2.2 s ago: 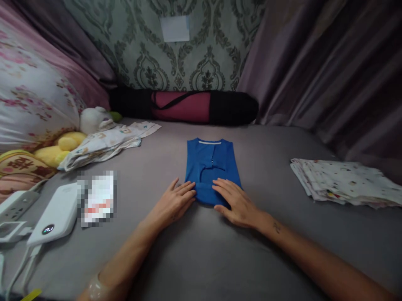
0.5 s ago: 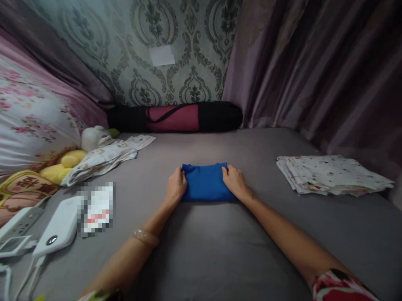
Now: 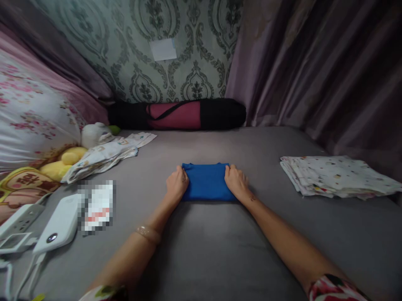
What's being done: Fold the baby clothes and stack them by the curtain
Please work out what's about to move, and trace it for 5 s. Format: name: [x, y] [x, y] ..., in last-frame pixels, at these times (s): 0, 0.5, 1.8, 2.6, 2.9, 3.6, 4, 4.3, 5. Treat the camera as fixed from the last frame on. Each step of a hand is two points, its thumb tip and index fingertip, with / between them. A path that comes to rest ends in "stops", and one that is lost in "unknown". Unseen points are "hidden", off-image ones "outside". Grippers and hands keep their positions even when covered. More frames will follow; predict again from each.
left hand: [184, 171]/[182, 172] [182, 171]/[179, 174] [195, 178]/[198, 172] [199, 178]/[189, 168] [192, 178]/[187, 168] [186, 179]/[185, 171] [179, 176]/[180, 170] [168, 173]/[171, 169] [169, 172]/[171, 170]
right hand: [227, 167]/[230, 172] [228, 167]/[230, 171] [210, 177]/[206, 170] [217, 175]/[221, 165] [219, 175]/[222, 164] [201, 176]/[206, 164] [196, 178]/[200, 167] [180, 177]/[185, 165] [171, 185]/[174, 171]

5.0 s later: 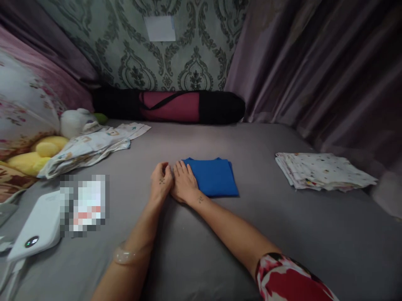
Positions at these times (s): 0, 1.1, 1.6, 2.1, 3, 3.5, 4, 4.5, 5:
blue baby shirt: [210, 177] [206, 179] [210, 169] [211, 175] stops
left hand: [168, 167]/[170, 164] [190, 165]/[187, 161] [190, 155]/[189, 147] [180, 184]/[192, 178] [205, 173]/[202, 162] [204, 172]/[199, 161] [185, 167]/[185, 160] [177, 165]/[180, 160] [176, 166]/[179, 162]
right hand: [170, 180]/[173, 166] [224, 165]/[222, 162] [234, 156]/[227, 146] [244, 182]/[227, 181] [209, 172]/[206, 160] [217, 168]/[219, 158] [206, 168]/[206, 158] [195, 167]/[196, 157] [180, 171]/[181, 162]

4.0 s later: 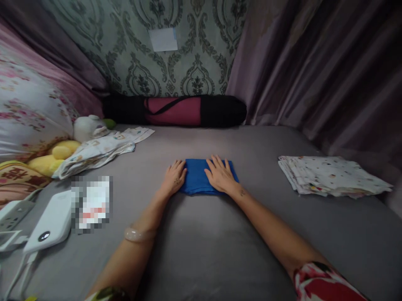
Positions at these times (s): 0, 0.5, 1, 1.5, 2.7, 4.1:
blue baby shirt: [208, 177] [208, 177] [211, 178] [209, 178] [230, 169] [329, 171]
left hand: [186, 169]/[186, 162] [178, 168]/[181, 163] [178, 168]/[180, 164] [190, 173]/[184, 179] [213, 151]/[208, 155] [326, 180]/[324, 178]
right hand: [206, 171]/[207, 161] [195, 169]/[197, 160] [180, 173]/[182, 164] [240, 173]/[239, 176] [253, 170]/[256, 175] [352, 162]/[355, 160]

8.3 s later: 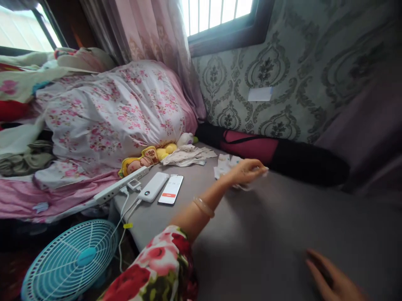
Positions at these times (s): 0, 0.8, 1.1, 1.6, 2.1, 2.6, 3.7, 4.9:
white lion-print baby shirt: [231, 171] [324, 239] [308, 252] [308, 253] [306, 249] [302, 238] [311, 241] [307, 168]
left hand: [266, 171]/[264, 173] [280, 208]/[283, 199] [288, 213]/[286, 209] [284, 214]/[289, 215] [288, 216]/[288, 221] [275, 198]/[270, 199] [273, 197]/[265, 197] [295, 126]/[285, 130]
right hand: [308, 255]/[305, 244] [338, 213]/[336, 222] [319, 231]/[323, 240] [323, 234]/[324, 244] [300, 223]/[296, 214] [323, 222]/[319, 228] [337, 225]/[328, 225] outside

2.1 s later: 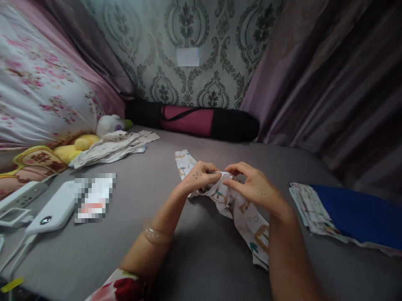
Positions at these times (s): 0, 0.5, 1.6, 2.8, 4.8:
white lion-print baby shirt: [231, 198] [230, 189] [235, 189] [215, 128] outside
left hand: [219, 176]/[220, 180] [208, 165]/[207, 166] [207, 164]/[202, 166] [189, 75]/[188, 85] [59, 89]/[81, 74]
right hand: [226, 180]/[224, 173] [242, 171]/[242, 175] [248, 171]/[245, 171] [292, 81]/[286, 91] unknown

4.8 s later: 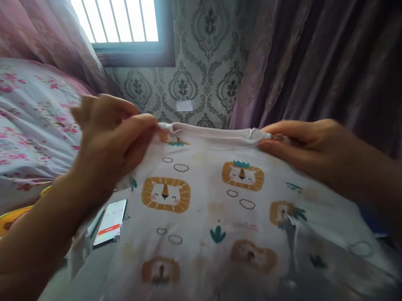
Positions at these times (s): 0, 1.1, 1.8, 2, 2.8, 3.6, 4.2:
white lion-print baby shirt: [210, 217] [205, 213] [204, 208] [204, 208] [203, 201] [202, 203] [201, 206]
left hand: [156, 141]/[160, 135] [188, 177]/[187, 178] [194, 174]/[192, 174] [194, 175]/[190, 174] [225, 184]/[228, 184] [227, 186]/[228, 182] [232, 189]/[231, 182]
right hand: [260, 148]/[252, 144] [216, 180]/[217, 180] [213, 175]/[214, 175] [216, 173]/[215, 173] [247, 202]/[246, 200] [269, 192]/[266, 191] [257, 184]/[259, 184]

